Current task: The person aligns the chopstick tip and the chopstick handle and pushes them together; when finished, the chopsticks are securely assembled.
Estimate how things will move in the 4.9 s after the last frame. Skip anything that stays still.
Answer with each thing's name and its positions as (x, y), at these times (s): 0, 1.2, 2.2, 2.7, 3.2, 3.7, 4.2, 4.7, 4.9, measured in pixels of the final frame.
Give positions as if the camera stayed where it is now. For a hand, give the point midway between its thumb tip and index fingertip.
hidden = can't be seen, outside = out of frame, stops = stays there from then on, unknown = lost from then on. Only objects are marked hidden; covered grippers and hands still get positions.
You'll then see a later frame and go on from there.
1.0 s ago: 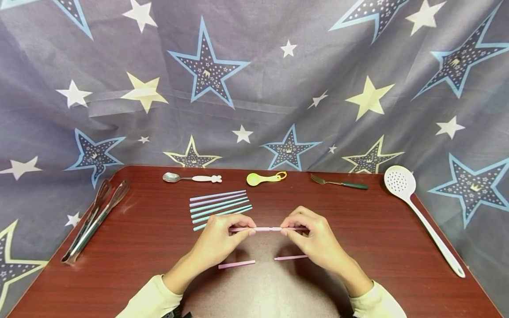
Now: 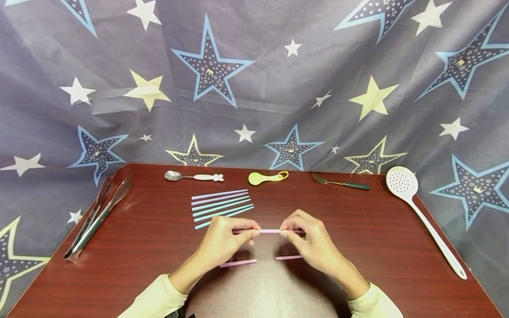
pink chopstick handle: (254, 231) (241, 229) (220, 225) (216, 226) stops
pink chopstick tip: (287, 231) (276, 229) (251, 220) (245, 218) stops
left hand: (255, 231) (225, 229) (203, 227) (198, 230) (198, 231) (198, 231) (210, 232) (233, 258) (235, 265)
right hand: (275, 232) (284, 230) (284, 253) (282, 257) stops

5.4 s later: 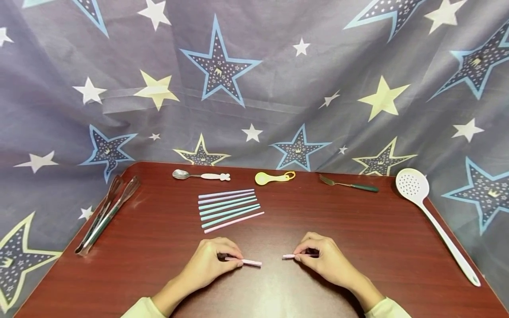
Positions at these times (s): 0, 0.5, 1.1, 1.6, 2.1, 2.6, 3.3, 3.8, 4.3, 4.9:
pink chopstick handle: (243, 261) (246, 232) (255, 226) (257, 229) (257, 230) (258, 231) (257, 232) (250, 226) (233, 229) (227, 232)
pink chopstick tip: (300, 255) (305, 234) (300, 228) (297, 230) (296, 231) (295, 232) (292, 234) (287, 225) (271, 221) (261, 221)
left hand: (239, 260) (241, 232) (250, 226) (251, 229) (251, 231) (252, 231) (252, 233) (242, 227) (227, 230) (208, 237)
right hand: (289, 256) (294, 235) (289, 228) (286, 230) (284, 231) (284, 232) (280, 234) (286, 226) (278, 219) (270, 216)

